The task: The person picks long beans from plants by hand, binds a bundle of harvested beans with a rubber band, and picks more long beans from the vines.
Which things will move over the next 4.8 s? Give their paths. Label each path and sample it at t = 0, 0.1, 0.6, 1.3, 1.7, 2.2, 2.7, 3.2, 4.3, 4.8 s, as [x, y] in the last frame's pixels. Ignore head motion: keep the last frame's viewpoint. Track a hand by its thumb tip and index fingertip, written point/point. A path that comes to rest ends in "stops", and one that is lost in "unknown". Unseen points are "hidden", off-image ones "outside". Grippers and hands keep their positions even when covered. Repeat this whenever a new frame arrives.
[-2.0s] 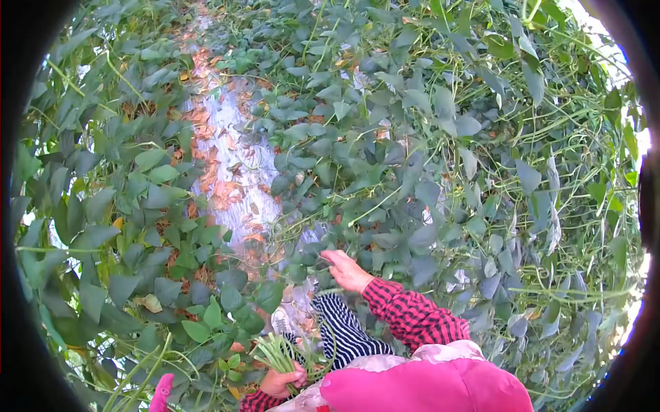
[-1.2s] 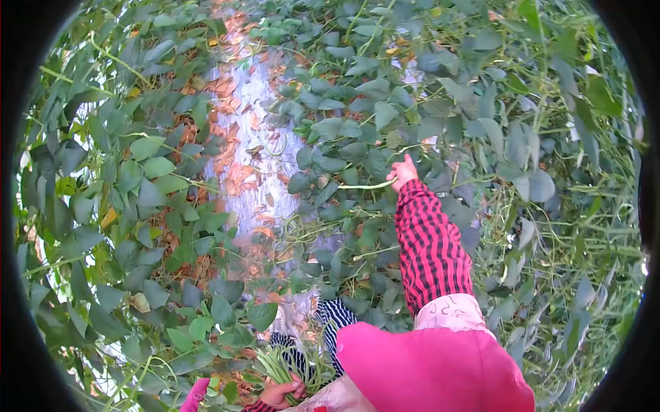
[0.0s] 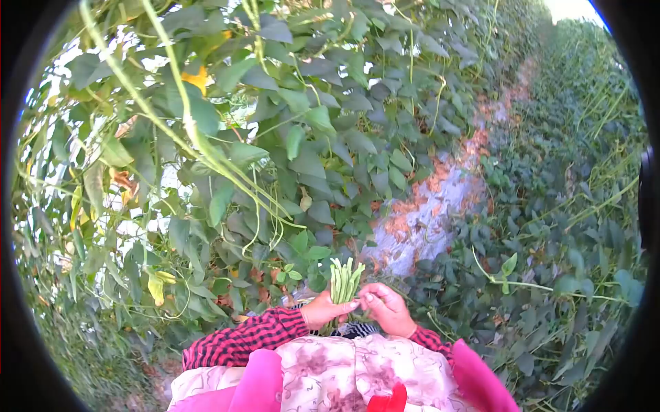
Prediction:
bundle of long beans: [342, 288] [336, 286] [270, 281] [219, 290] [224, 299] [215, 298] [214, 287] [214, 284] [207, 268] [198, 257]
green long bean: [190, 124] [190, 124] [190, 124] [200, 139] [218, 125] [216, 121] [192, 131] [279, 181] [139, 125] [234, 25]
pale green long bean: [134, 93] [134, 93] [134, 93] [134, 93] [134, 93] [134, 93] [134, 93] [134, 93] [137, 116] [224, 17]
left hand: [355, 304]/[358, 301] [350, 305]/[353, 300] [287, 307]/[290, 299] [236, 317]/[240, 306] [243, 325]/[247, 319] [234, 322]/[237, 316] [231, 311]/[233, 305] [230, 310]/[234, 303] [220, 289]/[226, 283] [209, 281]/[218, 272]
right hand: [371, 295]/[364, 294] [358, 287]/[352, 286] [206, 183]/[220, 143] [206, 139]/[198, 139] [227, 131]/[220, 132] [229, 138]/[222, 131] [203, 149]/[196, 141] [243, 116]/[232, 126] [115, 10]/[111, 18] unknown

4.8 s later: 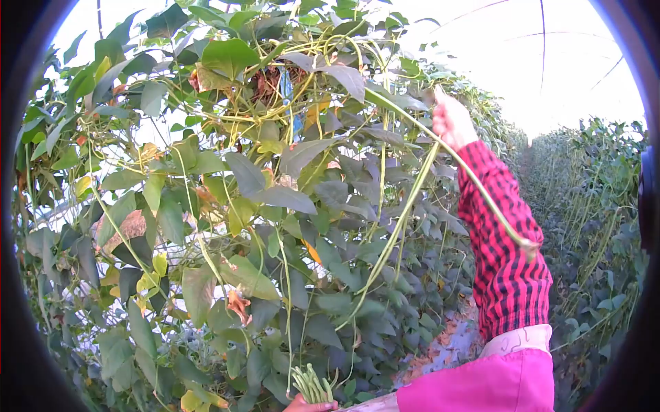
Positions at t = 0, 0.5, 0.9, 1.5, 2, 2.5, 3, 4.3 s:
bundle of long beans: [313, 388] [310, 385] [312, 390] [315, 390] [318, 391] [321, 395] [333, 390] outside
green long bean: [400, 227] [387, 211] [379, 202] [386, 221] [394, 207] [400, 195] [460, 268] hidden
pale green long bean: [402, 221] hidden hidden hidden hidden [378, 182] [460, 268] hidden
slender long bean: [383, 175] [383, 175] [379, 184] [373, 197] [378, 202] [432, 167] [469, 263] hidden
left hand: [329, 406]/[333, 400] [341, 400]/[342, 393] [346, 402]/[345, 394] unknown
right hand: [436, 94]/[438, 101] [378, 43]/[380, 47] [359, 46]/[369, 46] [350, 72]/[359, 68] [355, 67]/[362, 69] [440, 79]/[441, 74] [519, 183]/[511, 185] [167, 387]/[168, 380]

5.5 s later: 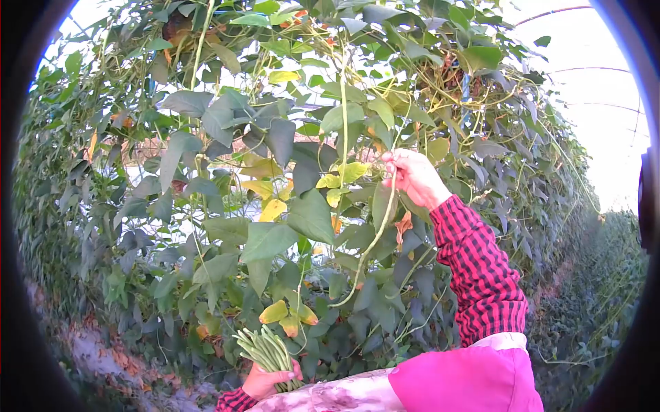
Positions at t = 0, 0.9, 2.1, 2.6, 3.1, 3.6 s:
bundle of long beans: [270, 356] [243, 354] [190, 370] [215, 369] [198, 376] [245, 384]
curved pale long bean: [377, 235] [326, 167] [246, 131] [237, 140] [217, 266] hidden
straight pale long bean: [344, 129] [315, 148] [199, 126] [204, 139] hidden hidden
left hand: [293, 375]/[294, 365] [265, 372]/[263, 363] [211, 382]/[207, 373] [236, 381]/[233, 368] [224, 387]/[213, 368] [271, 394]/[262, 378]
right hand: [395, 160]/[386, 159] [320, 89]/[310, 93] [211, 13]/[211, 20] [198, 88]/[202, 91] [255, 393]/[245, 389] [260, 379]/[257, 378]

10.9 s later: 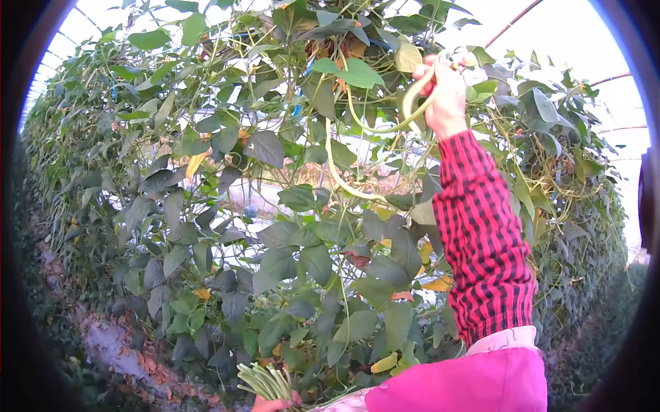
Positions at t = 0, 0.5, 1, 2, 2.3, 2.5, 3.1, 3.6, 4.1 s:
bundle of long beans: hidden hidden hidden [368, 411] [339, 400] [311, 392] [289, 387] [321, 378] [307, 373]
bent pale long bean: [342, 183] [336, 173] [408, 193] [446, 375] [431, 240] [376, 167] hidden hidden [434, 185]
curled pale long bean: hidden hidden hidden [366, 137] [366, 137] [344, 127] [345, 118] [387, 147] [415, 163]
right hand: [436, 60]/[425, 62] [352, 193]/[356, 182] [423, 237]/[430, 230] [451, 361]/[444, 355] [435, 172]/[431, 179] [342, 118]/[351, 122] [345, 137]/[351, 140] [383, 183]/[388, 187] [419, 184]/[414, 192]

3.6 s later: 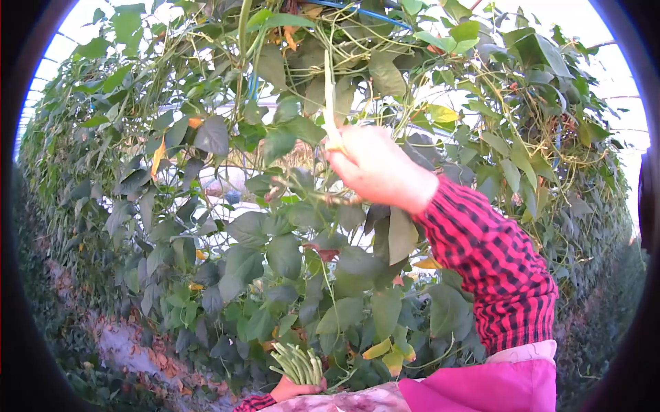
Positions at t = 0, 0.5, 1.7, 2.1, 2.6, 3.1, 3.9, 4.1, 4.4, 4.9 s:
bundle of long beans: [300, 368] [285, 363] hidden hidden [250, 386] [247, 386] [262, 356] [275, 366] [307, 385] [414, 372]
bent pale long bean: hidden [398, 153] hidden [364, 98] [341, 102] [340, 106] [370, 186] [381, 217] [497, 296] [472, 372]
curled pale long bean: [331, 113] [371, 128] [340, 114] [377, 106] [352, 123] [350, 124] [364, 220] [368, 255] [466, 335] [457, 379]
right hand: [330, 155]/[339, 160] [379, 153]/[374, 163] [324, 62]/[336, 63] [332, 59]/[331, 62] [331, 59]/[330, 61] [332, 56]/[328, 57] [320, 117]/[311, 117] [388, 152]/[370, 149] [535, 262]/[523, 261] [459, 372]/[455, 373]

